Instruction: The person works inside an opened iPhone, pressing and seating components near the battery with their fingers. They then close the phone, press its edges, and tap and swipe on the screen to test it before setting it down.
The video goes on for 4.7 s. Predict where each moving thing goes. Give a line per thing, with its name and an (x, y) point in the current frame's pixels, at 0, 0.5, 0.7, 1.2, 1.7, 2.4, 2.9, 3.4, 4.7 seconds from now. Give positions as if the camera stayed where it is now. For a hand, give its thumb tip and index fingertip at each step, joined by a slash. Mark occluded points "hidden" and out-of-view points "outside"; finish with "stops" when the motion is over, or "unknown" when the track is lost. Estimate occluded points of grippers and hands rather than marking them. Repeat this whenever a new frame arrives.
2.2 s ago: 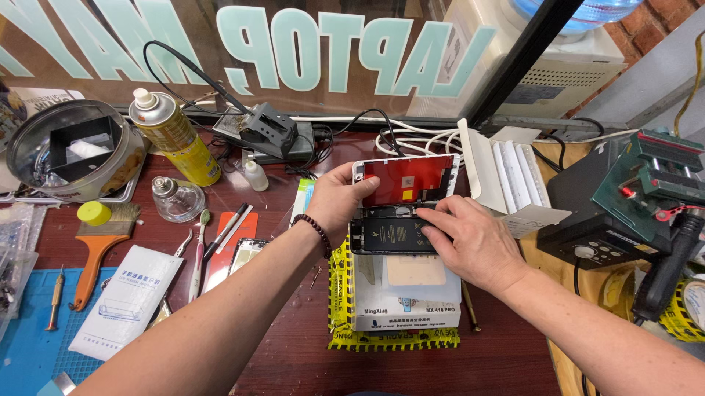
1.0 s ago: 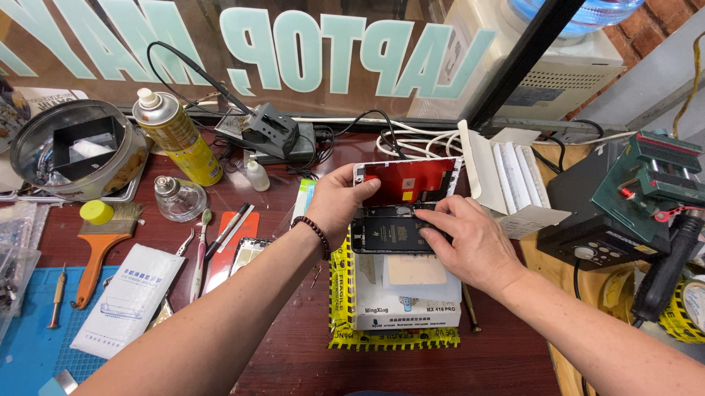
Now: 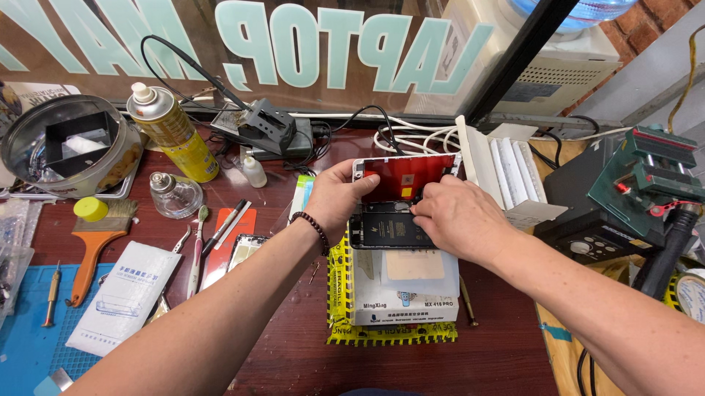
right hand: (417, 223)/(418, 216) (427, 217)/(424, 203) (435, 210)/(439, 209) (421, 210)/(434, 213) (422, 219)/(421, 209) (422, 229)/(420, 218) (419, 231)/(420, 214) (418, 229)/(419, 218) (419, 215)/(421, 212)

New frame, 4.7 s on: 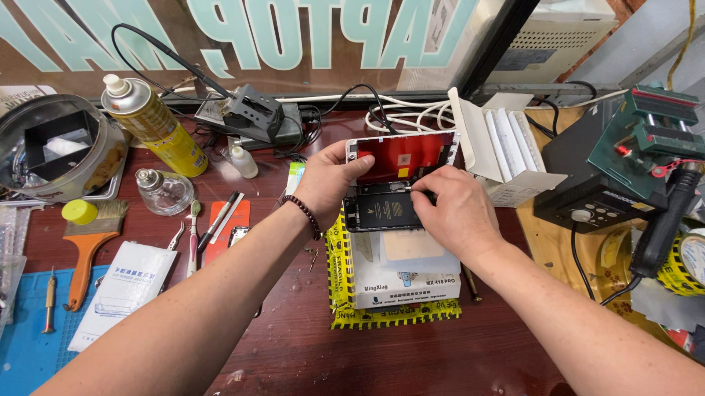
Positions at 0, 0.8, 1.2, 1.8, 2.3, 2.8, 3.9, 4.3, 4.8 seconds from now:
right hand: (416, 194)/(418, 191) (419, 209)/(413, 194) (416, 212)/(412, 197) (395, 235)/(402, 200) (377, 239)/(383, 198) (416, 209)/(412, 197) (418, 201)/(419, 189) (418, 203)/(412, 193) (413, 205)/(407, 197)

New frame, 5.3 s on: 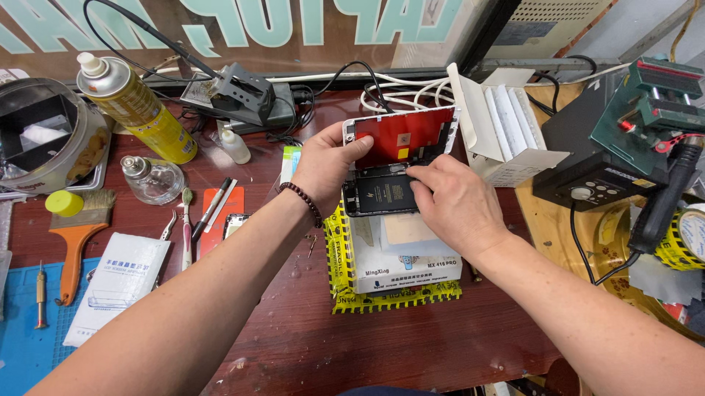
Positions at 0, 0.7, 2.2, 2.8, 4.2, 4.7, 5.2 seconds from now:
right hand: (416, 186)/(412, 175) (414, 185)/(412, 180) (428, 204)/(434, 176) (430, 185)/(438, 173) (422, 207)/(422, 182) (433, 197)/(423, 184) (434, 198)/(417, 177)

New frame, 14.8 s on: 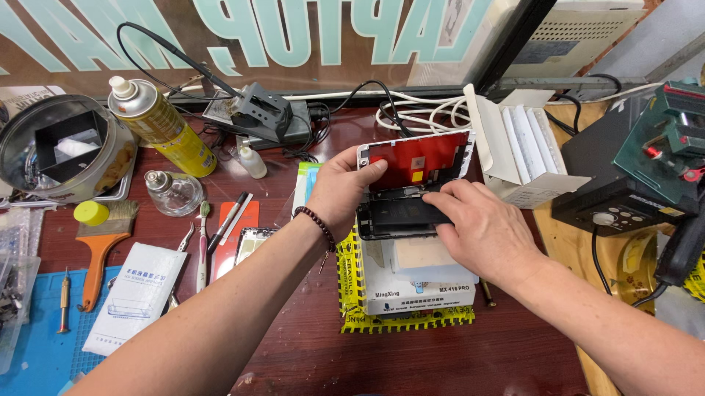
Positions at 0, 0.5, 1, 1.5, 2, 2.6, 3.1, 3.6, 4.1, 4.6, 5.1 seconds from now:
white iPhone: (413, 188) (410, 191) (409, 189) (409, 200) (411, 197) (400, 194) (397, 196) (401, 198) (405, 208) stops
left hand: (383, 163)/(388, 156) (378, 169)/(383, 158) (375, 171)/(381, 158) (381, 199)/(389, 175) (380, 227)/(386, 168) (362, 187)/(335, 158) (333, 177)/(348, 189) (351, 164)/(374, 184) (373, 177)/(389, 195) (385, 179)/(399, 196) (380, 179)/(397, 194)
right hand: (442, 227)/(429, 197) (479, 174)/(510, 118) (441, 233)/(477, 156) (465, 187)/(464, 171) (456, 217)/(451, 198) (449, 174)/(453, 150) (401, 235)/(359, 147) (428, 233)/(379, 156) (434, 235)/(393, 166) (438, 240)/(403, 169) (436, 236)/(401, 162)

